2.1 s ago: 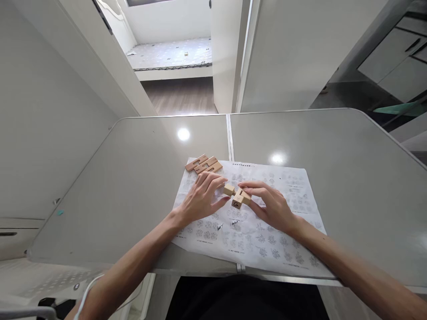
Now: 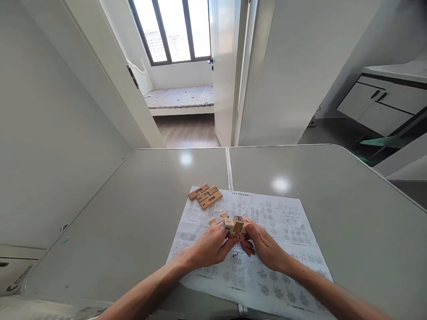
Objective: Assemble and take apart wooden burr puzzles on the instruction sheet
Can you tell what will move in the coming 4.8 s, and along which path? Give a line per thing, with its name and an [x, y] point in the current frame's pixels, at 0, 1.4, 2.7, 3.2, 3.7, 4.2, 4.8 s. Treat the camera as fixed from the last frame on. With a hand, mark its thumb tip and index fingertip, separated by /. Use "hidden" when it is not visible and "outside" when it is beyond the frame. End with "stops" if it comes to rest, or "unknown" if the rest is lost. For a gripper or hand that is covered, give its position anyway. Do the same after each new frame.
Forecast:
light wooden notched puzzle piece with end mark: [238, 225] [230, 257] [230, 248] [229, 243] [231, 242] [231, 240] [234, 243]
light wooden notched puzzle piece: [232, 226] [233, 249] [230, 241] [231, 237] [234, 237] [234, 234] [237, 238]
left hand: [237, 237]/[237, 242] [240, 279]/[227, 248] [242, 272]/[224, 242] [246, 264]/[230, 235] [248, 266]/[235, 231] [246, 264]/[231, 232] [248, 263]/[237, 229]
right hand: [246, 223]/[246, 242] [239, 267]/[242, 279] [234, 259]/[242, 270] [239, 241]/[236, 257] [240, 234]/[248, 261] [242, 237]/[249, 257] [240, 231]/[255, 252]

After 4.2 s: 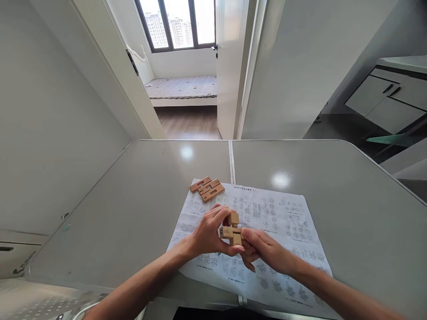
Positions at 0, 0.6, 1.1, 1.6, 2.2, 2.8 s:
light wooden notched puzzle piece with end mark: [232, 233] [235, 237] [241, 247] [243, 214] [240, 209] [233, 217]
light wooden notched puzzle piece: [235, 228] [238, 231] [237, 241] [230, 227] [223, 218] [217, 205]
left hand: [247, 257]/[232, 226] [248, 257]/[238, 223] [243, 257]/[244, 232] [237, 242]/[234, 214] [227, 231]/[236, 211] [216, 211]/[226, 193]
right hand: [244, 230]/[250, 251] [242, 225]/[256, 246] [241, 236]/[261, 247] [253, 212]/[264, 238] [246, 215]/[241, 227] [240, 224]/[234, 216]

